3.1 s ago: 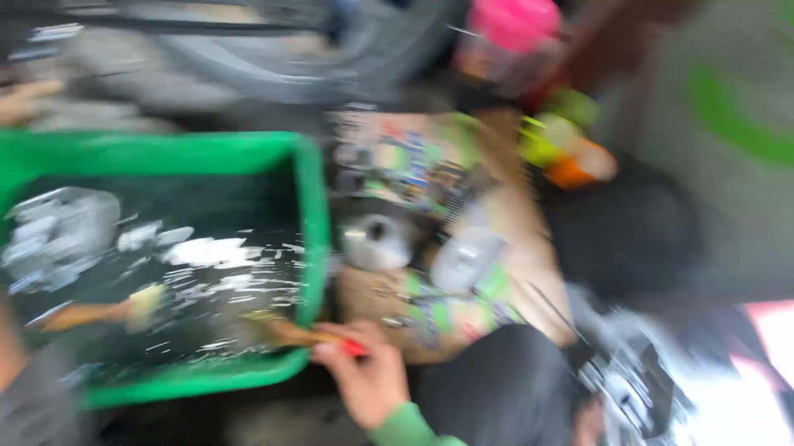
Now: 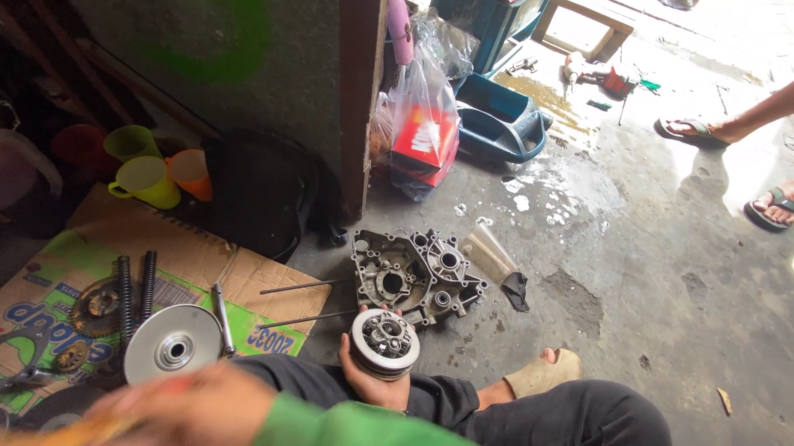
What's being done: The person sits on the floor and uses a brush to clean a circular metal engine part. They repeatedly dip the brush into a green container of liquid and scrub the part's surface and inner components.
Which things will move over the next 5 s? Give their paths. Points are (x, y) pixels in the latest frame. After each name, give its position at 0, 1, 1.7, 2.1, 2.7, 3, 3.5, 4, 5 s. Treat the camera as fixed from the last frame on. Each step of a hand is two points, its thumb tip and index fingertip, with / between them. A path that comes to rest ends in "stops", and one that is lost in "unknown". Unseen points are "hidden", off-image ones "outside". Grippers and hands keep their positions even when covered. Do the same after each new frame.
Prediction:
wooden paintbrush with red-tipped handle: (81, 430) (435, 235) (484, 257) (473, 262) (434, 277) (410, 264) (421, 272) (441, 259) (454, 252)
round metal clutch assembly: (385, 342) (390, 336) (389, 337) (389, 335) (389, 336) (388, 336) (384, 338) (388, 331) (390, 327)
left hand: (346, 340)/(357, 311) (351, 328)/(373, 300) (350, 329)/(372, 300) (350, 328)/(371, 300) (351, 328)/(371, 300) (348, 332)/(369, 301) (345, 334)/(359, 303) (347, 333)/(366, 300) (350, 328)/(367, 302)
right hand: (157, 375)/(136, 379) (454, 246)/(446, 236) (499, 248)/(494, 248) (489, 257)/(479, 256) (453, 275)/(440, 272) (427, 272)/(420, 265) (436, 267)/(429, 265) (456, 256)/(447, 254) (481, 228)/(466, 236)

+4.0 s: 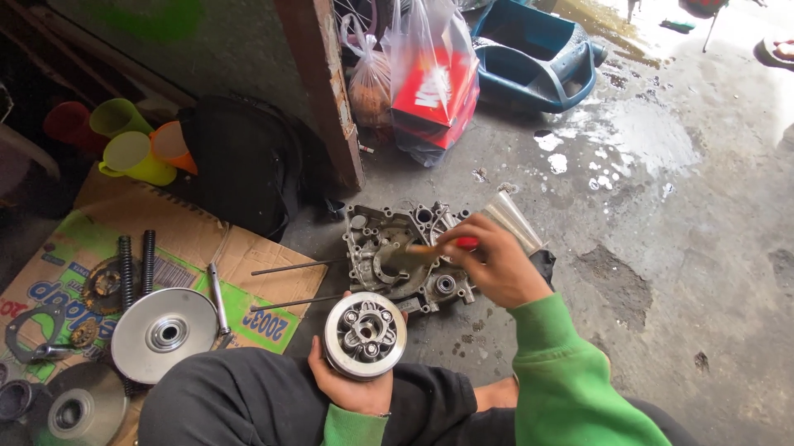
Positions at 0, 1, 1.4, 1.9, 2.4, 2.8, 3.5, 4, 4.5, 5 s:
wooden paintbrush with red-tipped handle: (429, 253) (434, 251) (467, 229) (478, 218) (484, 238) (479, 239) (461, 244) (480, 224) (471, 219) (457, 237)
round metal clutch assembly: (366, 334) (372, 328) (381, 286) (376, 254) (374, 254) (371, 253) (359, 252) (372, 251) (382, 254) (386, 257)
left hand: (315, 339)/(345, 298) (324, 331)/(349, 298) (331, 271)/(366, 247) (332, 238)/(372, 210) (329, 240)/(366, 209) (328, 241)/(361, 213) (316, 248)/(347, 224) (328, 241)/(349, 214) (340, 238)/(362, 211) (347, 238)/(366, 212)
right hand: (446, 250)/(438, 246) (469, 221)/(452, 230) (506, 211)/(485, 217) (523, 204)/(503, 209) (523, 209)/(509, 221) (513, 208)/(498, 224) (493, 217)/(479, 226) (517, 208)/(501, 215) (511, 205)/(494, 211) (496, 215)/(484, 224)

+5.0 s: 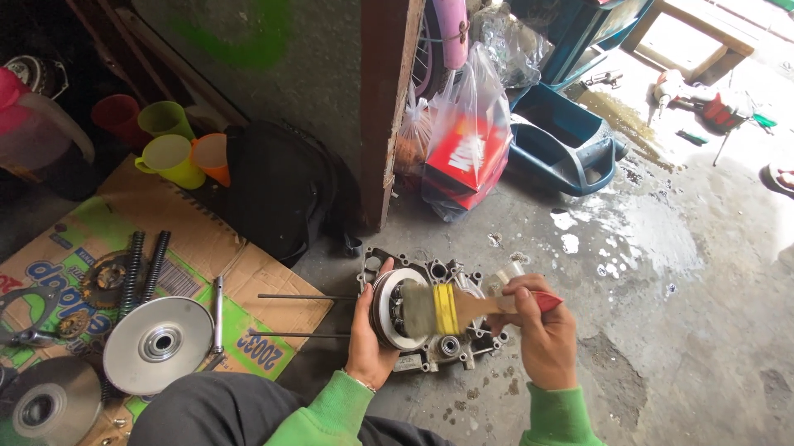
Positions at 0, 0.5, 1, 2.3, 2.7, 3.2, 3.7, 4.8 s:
wooden paintbrush with red-tipped handle: (479, 306) (495, 314) (510, 302) (515, 298) (500, 301) (480, 308) (462, 308) (491, 320)
round metal clutch assembly: (403, 310) (401, 309) (401, 308) (403, 313) (392, 304) (383, 302) (396, 310) (392, 306)
left hand: (370, 284)/(391, 260) (365, 283)/(390, 260) (362, 284)/(393, 262) (364, 287)/(402, 263) (353, 288)/(387, 270) (347, 287)/(382, 272) (358, 286)/(397, 275) (355, 285)/(394, 275)
right hand: (521, 293)/(507, 298) (533, 295)/(519, 301) (547, 294)/(534, 297) (562, 290)/(542, 294) (546, 290)/(527, 293) (521, 288)/(503, 298) (505, 297)/(488, 299) (521, 326)/(507, 323)

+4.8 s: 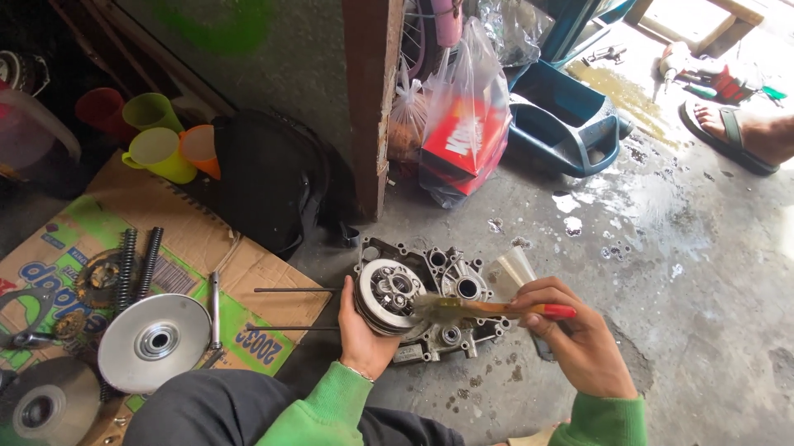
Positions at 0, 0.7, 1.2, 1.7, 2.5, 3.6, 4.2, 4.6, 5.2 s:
wooden paintbrush with red-tipped handle: (490, 308) (478, 303) (468, 305) (483, 278) (471, 281) (499, 275) (490, 283) (491, 289) (491, 292)
round metal clutch assembly: (390, 296) (392, 298) (406, 307) (411, 308) (402, 303) (393, 297) stops
left hand: (350, 276)/(391, 265) (352, 277)/(391, 269) (369, 278)/(405, 259) (368, 278)/(408, 263) (354, 277)/(404, 269) (347, 275)/(388, 261) stops
right hand: (522, 314)/(508, 311) (522, 304)/(505, 300) (510, 291)/(501, 287) (515, 281)/(510, 275) (511, 301)/(505, 288) (538, 288)/(528, 276) (534, 272)/(524, 268) (534, 272)/(526, 271) (528, 274)/(520, 275)

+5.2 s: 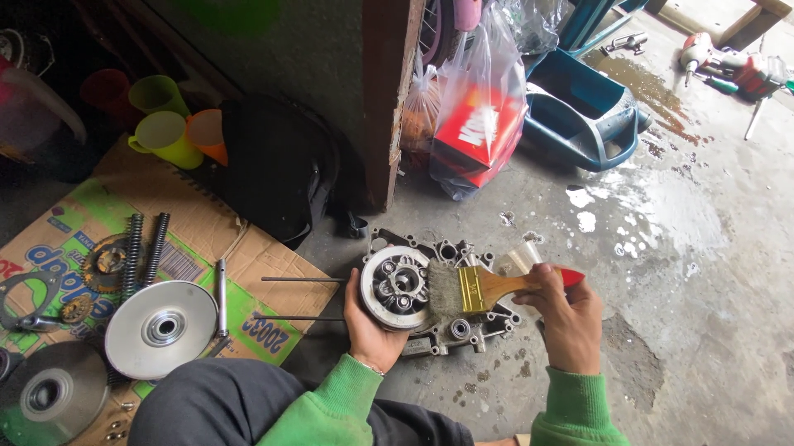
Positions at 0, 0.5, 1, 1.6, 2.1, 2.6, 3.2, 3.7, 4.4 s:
wooden paintbrush with red-tipped handle: (502, 286) (498, 273) (503, 274) (527, 288) (485, 313) (505, 309) (506, 286) (505, 288) (518, 285)
round metal clutch assembly: (398, 287) (423, 312) (426, 313) (408, 293) (409, 295) (406, 293) (413, 298) (416, 300) (409, 294)
left hand: (356, 270)/(392, 251) (380, 268)/(427, 265) (372, 267)/(403, 258) (360, 264)/(406, 247) (372, 267)/(403, 248) (365, 267)/(400, 248) (369, 265)/(416, 249) (372, 265)/(420, 248) (369, 267)/(403, 248)
right hand: (542, 268)/(533, 270) (548, 285)/(537, 271) (552, 281)/(542, 269) (573, 272)/(565, 272) (521, 286)/(517, 284) (541, 286)/(534, 283) (550, 274)/(541, 269) (553, 269)/(542, 269) (556, 270)/(549, 271)

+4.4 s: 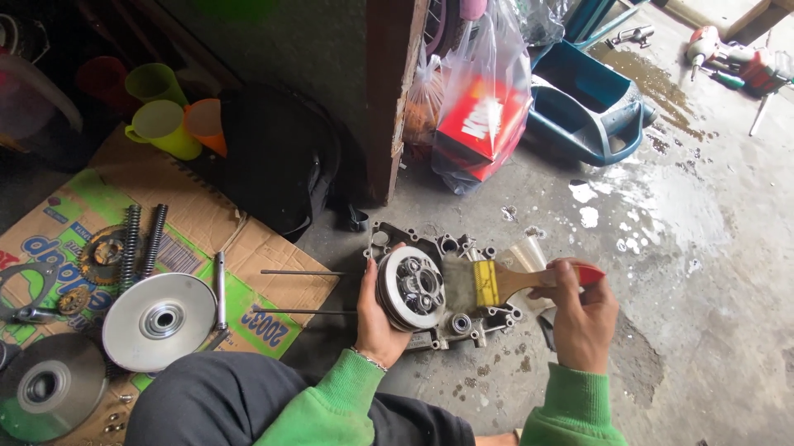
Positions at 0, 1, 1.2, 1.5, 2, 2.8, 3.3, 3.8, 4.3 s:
wooden paintbrush with red-tipped handle: (521, 280) (515, 286) (528, 272) (494, 269) (514, 279) (523, 274) (565, 271) (582, 262) (575, 261)
round metal clutch assembly: (411, 289) (405, 287) (406, 282) (406, 282) (390, 273) (398, 277) (390, 277) (426, 308) (423, 301)
left hand: (371, 261)/(405, 242) (364, 259)/(405, 247) (359, 259)/(388, 244) (355, 258)/(414, 246) (347, 261)/(403, 255) (354, 256)/(402, 254) (355, 250)/(378, 216) (443, 336)/(451, 267) (446, 332)/(431, 282)
right hand: (561, 265)/(553, 266) (553, 271)/(546, 267) (577, 266)/(566, 263) (555, 269)/(542, 262) (566, 281)/(559, 276) (575, 264)/(568, 263) (628, 269)/(618, 268) (643, 268)/(626, 265) (631, 265)/(618, 260)

